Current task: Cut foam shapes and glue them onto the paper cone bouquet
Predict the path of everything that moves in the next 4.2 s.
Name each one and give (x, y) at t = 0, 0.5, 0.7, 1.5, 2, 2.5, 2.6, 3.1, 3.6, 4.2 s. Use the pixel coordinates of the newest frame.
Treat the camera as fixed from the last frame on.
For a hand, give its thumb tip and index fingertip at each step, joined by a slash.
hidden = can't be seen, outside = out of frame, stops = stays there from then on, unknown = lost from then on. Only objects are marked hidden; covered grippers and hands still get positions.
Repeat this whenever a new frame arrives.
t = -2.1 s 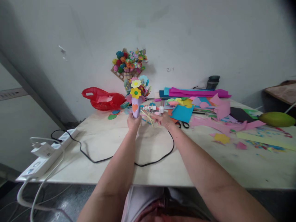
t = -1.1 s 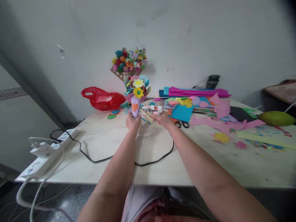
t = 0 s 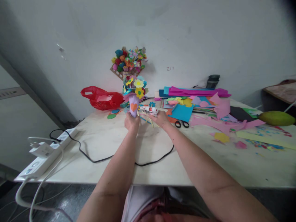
paper flower bouquet in a lilac cone: (135, 96) (135, 96) (135, 97) (139, 97) (144, 99) stops
white hot glue gun: (150, 110) (150, 110) (150, 110) (156, 110) (157, 110) stops
left hand: (137, 116)/(132, 114) (136, 116)/(132, 113) (137, 116)/(132, 114) (144, 115)/(140, 115) (146, 117)/(144, 117) stops
right hand: (146, 115)/(150, 113) (145, 115)/(149, 114) (145, 115)/(149, 114) (154, 111)/(154, 117) (155, 112)/(156, 117) (154, 112)/(155, 117) (154, 112)/(156, 117) (154, 114)/(156, 118) (158, 111)/(158, 116) (156, 112)/(158, 117)

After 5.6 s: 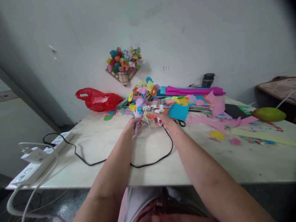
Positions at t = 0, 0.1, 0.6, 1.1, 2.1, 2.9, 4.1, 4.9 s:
paper flower bouquet in a lilac cone: (141, 99) (141, 99) (140, 99) (140, 99) (139, 99) (140, 99) (125, 92) (123, 93)
white hot glue gun: (154, 111) (154, 111) (155, 111) (158, 108) (154, 111) (155, 111) (155, 110) (148, 114)
left hand: (142, 119)/(143, 117) (142, 118)/(143, 117) (141, 119)/(143, 117) (140, 117)/(143, 117) (141, 118)/(142, 117) (141, 119)/(143, 117) (134, 115)/(128, 113) (131, 113)/(129, 116)
right hand: (151, 113)/(153, 117) (151, 113)/(153, 117) (151, 112)/(154, 117) (156, 109)/(155, 113) (151, 114)/(153, 118) (151, 115)/(154, 118) (150, 114)/(153, 116) (151, 119)/(149, 112)

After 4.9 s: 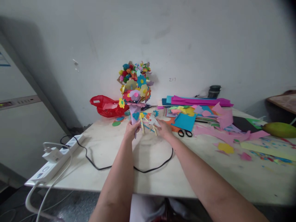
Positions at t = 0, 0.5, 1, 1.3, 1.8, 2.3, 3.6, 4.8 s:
paper flower bouquet in a lilac cone: (135, 102) (124, 99) (126, 99) (126, 100) (139, 99) (138, 99) (156, 100) (151, 99)
white hot glue gun: (154, 121) (145, 128) (137, 132) stops
left hand: (141, 121)/(138, 123) (131, 118)/(133, 117) (135, 116)/(134, 118) (135, 117)/(129, 119) (145, 118)/(137, 119) (149, 115)/(148, 117) (164, 119)/(161, 119) (160, 119)/(160, 121)
right hand: (158, 127)/(156, 120) (151, 131)/(146, 125) (140, 134)/(139, 132) (141, 134)/(140, 130) (143, 132)/(142, 128) (147, 129)/(145, 127) (157, 126)/(158, 124) (155, 125)/(156, 123)

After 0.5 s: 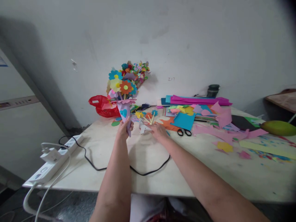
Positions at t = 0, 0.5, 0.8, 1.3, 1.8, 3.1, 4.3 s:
paper flower bouquet in a lilac cone: (123, 99) (125, 98) (125, 100) (138, 99) (137, 99) (155, 99) (150, 99)
white hot glue gun: (144, 128) (136, 132) stops
left hand: (130, 118)/(132, 117) (134, 115)/(133, 118) (134, 117)/(128, 119) (144, 117)/(136, 119) (148, 115)/(147, 116) (163, 118)/(161, 118) (159, 119)/(159, 120)
right hand: (150, 130)/(146, 125) (139, 134)/(138, 132) (140, 133)/(139, 130) (143, 132)/(141, 128) (146, 129)/(144, 126) (156, 126)/(157, 123) (154, 125)/(155, 123)

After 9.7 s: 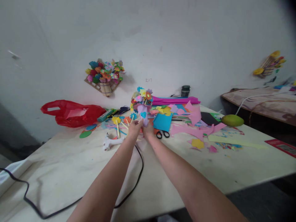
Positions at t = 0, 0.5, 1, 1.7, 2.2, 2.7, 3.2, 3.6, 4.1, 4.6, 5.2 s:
paper flower bouquet in a lilac cone: (142, 105) (142, 101) (119, 97) (121, 98) (133, 101) (136, 107) (136, 110) (136, 111) (137, 111) stops
right hand: (140, 125)/(142, 124) (138, 125)/(139, 122) (133, 126)/(134, 126) (121, 129)/(119, 126) (137, 124)/(136, 124) (145, 121)/(143, 119) (143, 122)/(141, 119) (143, 122)/(141, 119) (144, 122)/(141, 120) (153, 120)/(151, 117) (171, 120)/(169, 118)

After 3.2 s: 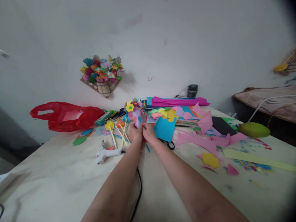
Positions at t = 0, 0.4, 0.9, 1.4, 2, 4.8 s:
left hand: (142, 123)/(137, 125) (142, 124)/(137, 126) (143, 125)/(135, 124) (143, 127)/(135, 123) (159, 129)/(159, 128) (176, 133)/(174, 125)
right hand: (144, 128)/(142, 124) (144, 128)/(142, 124) (145, 129)/(142, 125) (156, 127)/(153, 122) (176, 127)/(174, 124) (188, 117)/(187, 118)

